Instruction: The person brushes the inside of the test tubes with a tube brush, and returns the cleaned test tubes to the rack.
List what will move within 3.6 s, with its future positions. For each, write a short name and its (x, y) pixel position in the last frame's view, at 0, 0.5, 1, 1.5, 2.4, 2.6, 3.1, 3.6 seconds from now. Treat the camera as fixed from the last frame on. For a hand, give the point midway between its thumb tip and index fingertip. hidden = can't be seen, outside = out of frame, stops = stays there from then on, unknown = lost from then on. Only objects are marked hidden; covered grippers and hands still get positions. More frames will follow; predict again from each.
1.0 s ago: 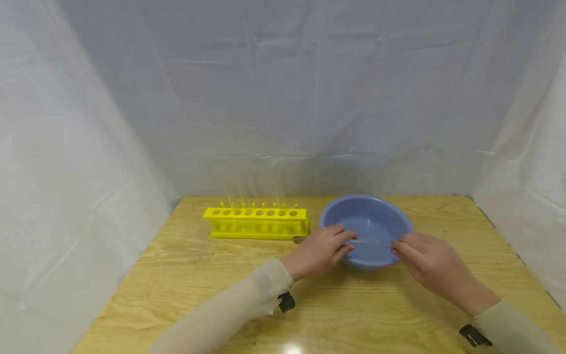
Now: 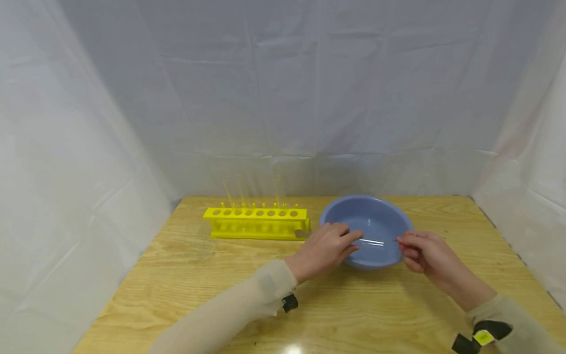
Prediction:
tube brush with wire handle: (353, 238) (352, 236) (352, 235) (355, 236) (375, 234) (385, 232) (398, 232) (394, 232)
clear glass test tube: (341, 238) (340, 235) (340, 234) (342, 235) (328, 233) (324, 232) (319, 233) (318, 233)
left hand: (351, 241) (351, 237) (348, 237) (349, 237) (337, 234) (334, 233) (330, 232) (328, 233)
right hand: (388, 241) (387, 241) (390, 239) (394, 239) (423, 233) (434, 232) (449, 233) (431, 231)

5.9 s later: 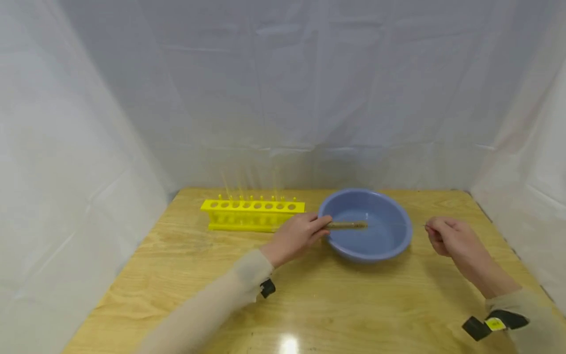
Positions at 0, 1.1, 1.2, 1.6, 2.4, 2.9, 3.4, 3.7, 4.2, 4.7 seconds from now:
tube brush with wire handle: (372, 225) (387, 227) (386, 227) (352, 231) (345, 231) (347, 233) (357, 233) (379, 232) (394, 230) (409, 227)
clear glass test tube: (311, 227) (312, 227) (312, 227) (329, 230) (329, 230) (333, 232) (332, 232) (310, 231) (303, 230) (299, 221)
left hand: (327, 227) (325, 227) (326, 228) (339, 232) (342, 233) (342, 235) (336, 232) (319, 231) (316, 229) (308, 223)
right hand: (413, 228) (430, 225) (427, 225) (389, 231) (384, 235) (388, 237) (402, 235) (428, 234) (447, 231) (453, 235)

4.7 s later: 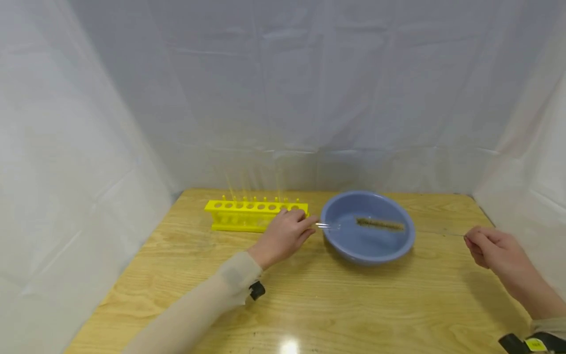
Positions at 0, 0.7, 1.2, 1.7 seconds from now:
tube brush with wire handle: (410, 229) (402, 236) (400, 235) hidden
clear glass test tube: (302, 222) (304, 214) (307, 208) hidden
left hand: (310, 224) (312, 213) (314, 212) unknown
right hand: (455, 238) (438, 243) (436, 244) unknown

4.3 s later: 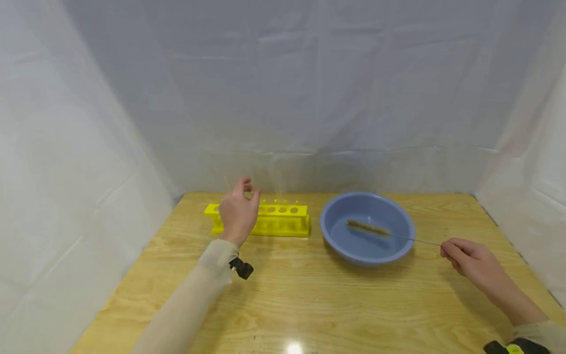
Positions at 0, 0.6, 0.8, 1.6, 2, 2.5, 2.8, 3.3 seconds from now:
left hand: (251, 184) (251, 187) (251, 188) (264, 195) (275, 183) (277, 181) (276, 172) unknown
right hand: (430, 245) (428, 245) (428, 246) (426, 243) (422, 241) (416, 242) (415, 240) unknown

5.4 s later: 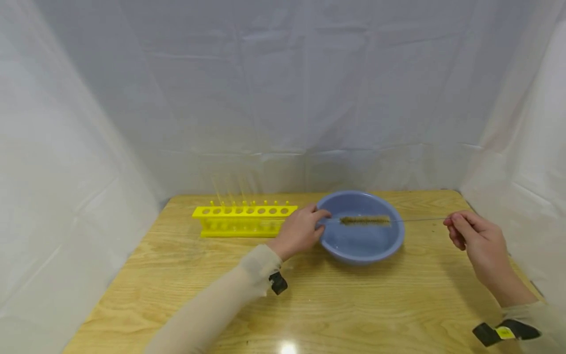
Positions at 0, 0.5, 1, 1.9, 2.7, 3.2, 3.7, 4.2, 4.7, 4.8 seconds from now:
tube brush with wire handle: (394, 220) (394, 221) (392, 220) (378, 224) (333, 225) (333, 223) (336, 225) stops
clear glass test tube: (306, 220) (306, 220) (304, 218) (313, 224) (327, 225) stops
left hand: (319, 219) (322, 220) (321, 217) (332, 223) (347, 226) (346, 224) (348, 228) stops
right hand: (435, 219) (435, 220) (435, 221) (420, 222) (364, 227) (370, 228) (374, 231) (368, 229) (373, 233) (375, 233)

